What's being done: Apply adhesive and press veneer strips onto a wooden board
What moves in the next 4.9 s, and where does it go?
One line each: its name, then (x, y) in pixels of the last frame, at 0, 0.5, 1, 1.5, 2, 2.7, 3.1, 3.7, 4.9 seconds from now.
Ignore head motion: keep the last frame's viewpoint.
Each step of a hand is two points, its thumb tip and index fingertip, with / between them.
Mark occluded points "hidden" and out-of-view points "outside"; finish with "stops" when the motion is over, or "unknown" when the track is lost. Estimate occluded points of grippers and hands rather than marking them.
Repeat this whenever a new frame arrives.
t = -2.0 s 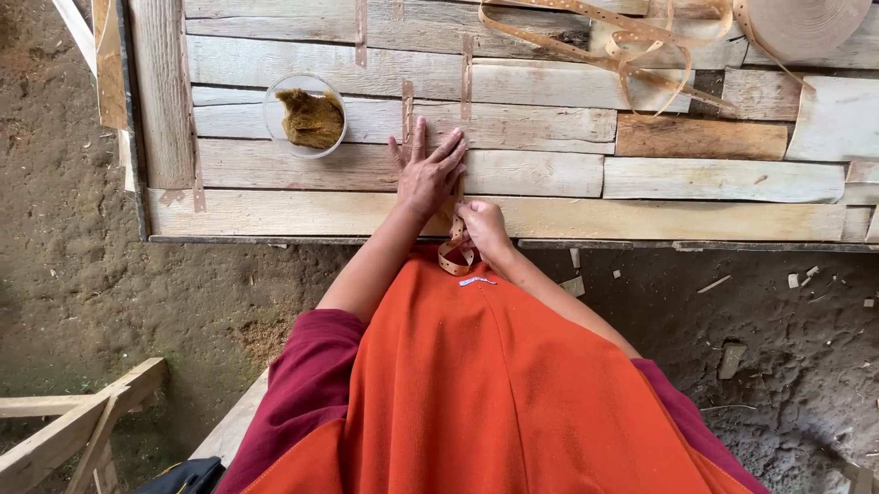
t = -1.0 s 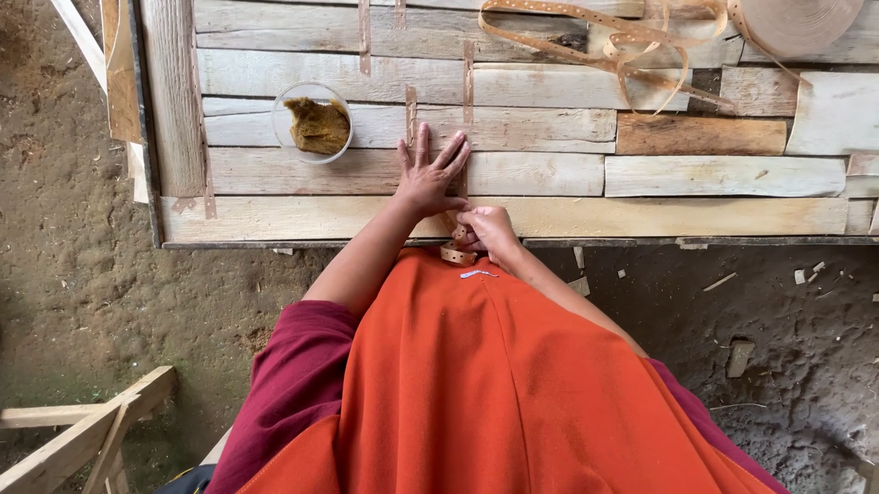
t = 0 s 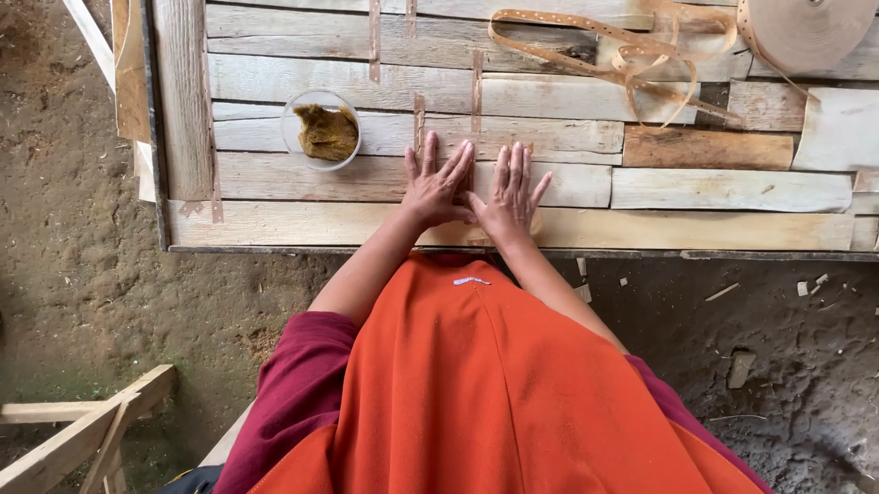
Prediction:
short strip of perforated brown tape: (536, 220) (536, 196) (504, 182) (468, 167) (425, 148) (473, 132) (558, 116) (709, 87) (628, 133)
clear plastic cup with yellow-brown sponge: (321, 130) (321, 130) (321, 130) (321, 130) (320, 124) (435, 127) (563, 137) (596, 125) (605, 131)
left hand: (474, 224)/(470, 148) (476, 225)/(467, 143) (473, 225)/(466, 144) (467, 231)/(470, 149) (359, 155)/(349, 131) (395, 135)/(394, 114) (540, 135)/(542, 112) (668, 159)/(648, 110) (580, 164)/(581, 185)
right hand: (464, 193)/(505, 148) (467, 160)/(507, 119) (461, 150)/(505, 103) (465, 208)/(492, 151) (404, 162)/(417, 146) (449, 123)/(468, 112) (614, 150)/(625, 133) (726, 86)/(747, 55) (681, 114)/(678, 92)

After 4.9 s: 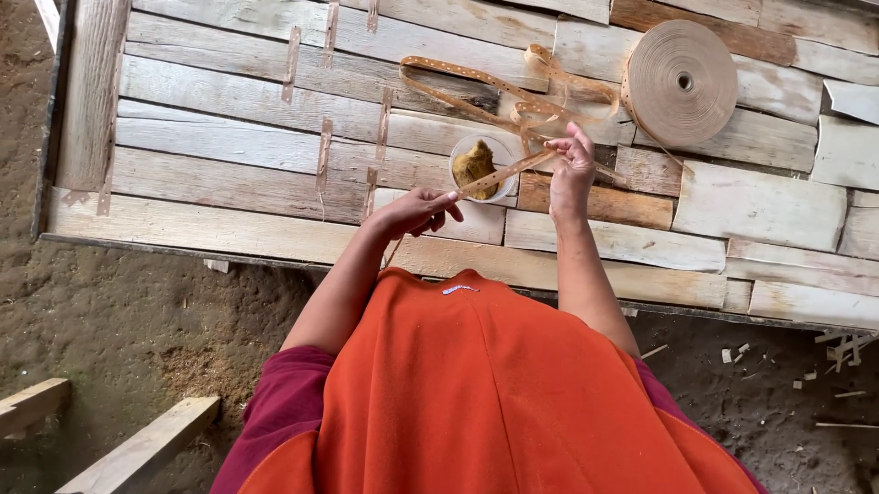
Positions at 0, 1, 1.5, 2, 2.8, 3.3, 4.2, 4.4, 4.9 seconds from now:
short strip of perforated brown tape: (505, 173) (464, 171) (481, 95) (546, 137) (562, 128) (592, 175) (602, 130) (615, 124) (600, 115)
long tangled length of perforated tape: (529, 110) (529, 110) (529, 110) (528, 96) (561, 81) (660, 143) (642, 123) (731, 146) (728, 158)
left hand: (458, 194)/(463, 216) (464, 170)/(465, 198) (471, 105)/(495, 99) (555, 178)/(569, 170) (574, 177)/(583, 180) (602, 218)/(614, 221) (607, 163)/(619, 165) (608, 156)/(624, 156) (593, 149)/(609, 143)
right hand: (555, 163)/(549, 142) (460, 206)/(458, 167) (470, 201)/(463, 162) (517, 133)/(546, 95) (567, 110)/(579, 102) (691, 170)/(705, 146) (661, 125)/(674, 109) (759, 170)/(812, 149) (623, 113)/(644, 83)

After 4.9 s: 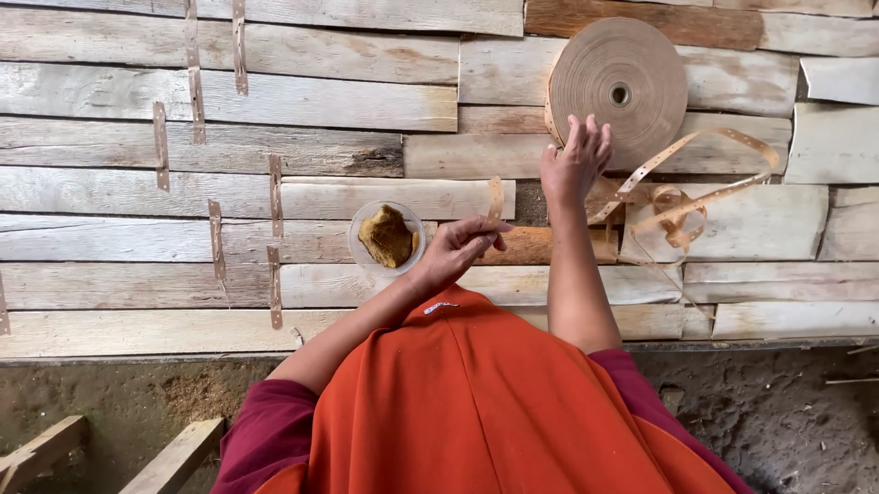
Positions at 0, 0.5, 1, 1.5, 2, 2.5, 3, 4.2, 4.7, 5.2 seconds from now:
short strip of perforated brown tape: (496, 198) (490, 178) (492, 175) (493, 176) (494, 172) (496, 172) (495, 179) (481, 194) stops
short pinkish-brown veneer piece: (602, 203) (602, 203) (602, 203) (602, 203) (602, 203) (602, 203) (602, 203) (572, 203) (568, 205) (557, 199)
left hand: (492, 239)/(509, 230) (497, 224)/(504, 221) (482, 246)/(488, 239) (479, 248)/(484, 241) (477, 233)/(482, 221) (476, 235)/(482, 222) (490, 232)/(494, 225) (477, 257)/(478, 247) stops
right hand: (553, 151)/(570, 119) (559, 142)/(577, 112) (528, 177)/(508, 131) (529, 178)/(510, 139) (526, 182)/(511, 152) (525, 181)/(513, 150) (537, 182)/(527, 175) (571, 213)/(570, 178) (560, 191)/(563, 185) (553, 185)/(552, 176)

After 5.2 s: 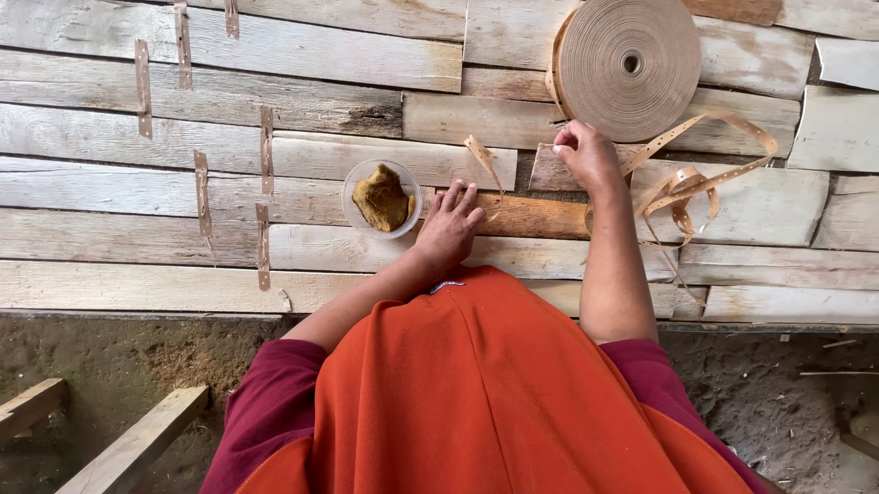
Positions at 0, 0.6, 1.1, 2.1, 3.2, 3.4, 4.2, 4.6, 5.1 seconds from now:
short strip of perforated brown tape: (483, 159) (483, 158) (483, 158) (483, 157) (450, 251) (375, 227) (414, 275) (393, 274) (427, 294)
left hand: (474, 227)/(478, 216) (475, 229)/(479, 216) (474, 227)/(479, 216) (472, 227)/(477, 216) (455, 273)/(471, 283) (393, 246)/(415, 225) (420, 291)/(441, 265) (406, 287)/(414, 263) (439, 337)/(463, 317)
right hand: (556, 156)/(556, 147) (542, 158)/(542, 149) (549, 170)/(551, 151) (548, 192)/(567, 164) (488, 211)/(494, 209) (475, 235)/(474, 206) (470, 231)/(467, 215) (457, 283)/(452, 251) (445, 253)/(404, 278)

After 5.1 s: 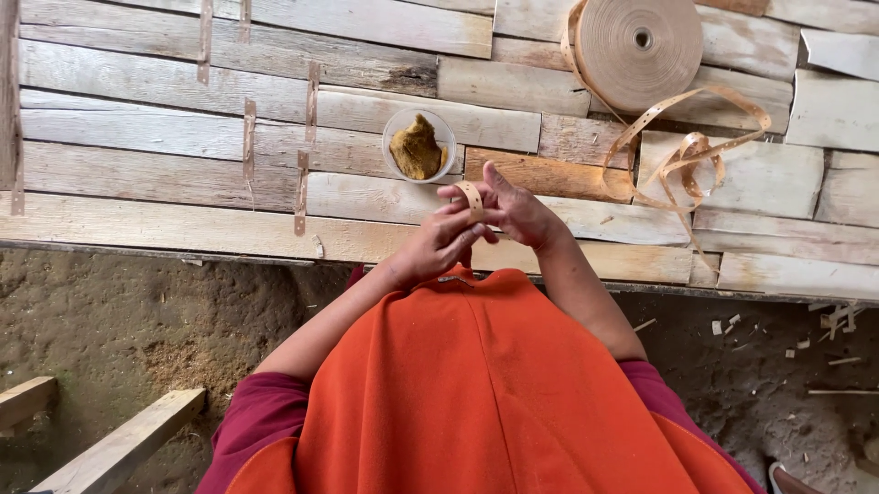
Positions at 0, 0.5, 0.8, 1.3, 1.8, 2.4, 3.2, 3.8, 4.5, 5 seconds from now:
short strip of perforated brown tape: (471, 198) (441, 146) (424, 137) (408, 99) (419, 72) (428, 67) (430, 65) (428, 64) (426, 65) (421, 65)
left hand: (488, 224)/(509, 210) (411, 153)/(440, 140) (397, 108)/(408, 93) (402, 98)/(417, 86) (415, 78)/(429, 67) (425, 78)/(438, 65) (429, 77)/(440, 62) (427, 76)/(437, 60) (426, 80)/(436, 61) (421, 79)/(430, 61)
right hand: (488, 163)/(444, 197) (439, 179)/(425, 163) (437, 147)/(419, 157) (461, 96)/(469, 66) (454, 93)/(462, 61) (516, 58)/(523, 50) (502, 54)/(513, 44) (450, 91)/(451, 52) (448, 86)/(456, 61) (451, 85)/(459, 66)

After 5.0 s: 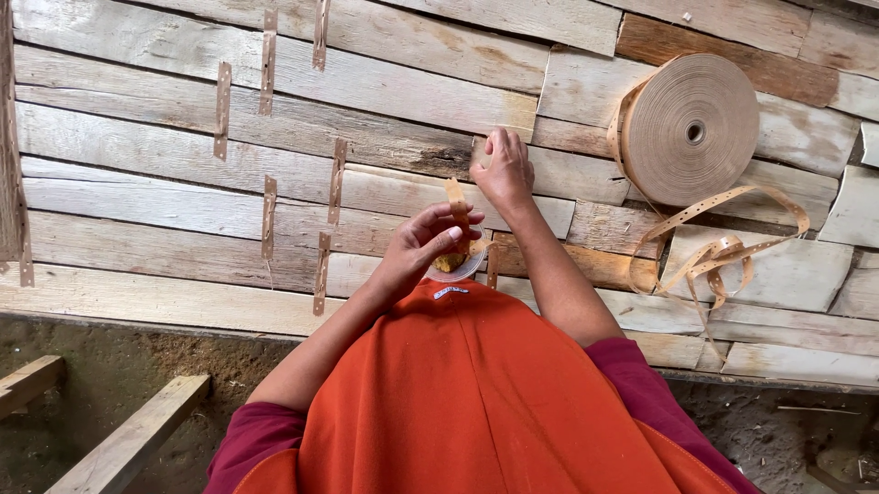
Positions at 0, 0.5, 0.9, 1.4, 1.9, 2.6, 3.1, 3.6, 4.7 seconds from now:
short strip of perforated brown tape: (459, 211) (457, 212) (462, 213) (466, 213) (459, 210) (461, 210) (457, 209) (450, 208) (454, 190)
gray-beige veneer strip: (549, 172) (549, 172) (551, 172) (552, 172) (550, 172) (551, 171) (551, 171) (550, 172) (546, 191)
left hand: (458, 230)/(469, 204) (457, 232)/(467, 204) (462, 235)/(473, 206) (465, 235)/(475, 206) (459, 232)/(469, 203) (461, 234)/(470, 203) (456, 233)/(466, 202) (452, 234)/(462, 202) (442, 191)/(451, 166)
right hand: (480, 168)/(491, 153) (481, 170)/(490, 156) (479, 177)/(493, 158) (476, 177)/(491, 157) (469, 177)/(484, 156) (478, 175)/(485, 144) (475, 175)/(477, 140) (477, 168)/(476, 139) (478, 230)/(471, 232)

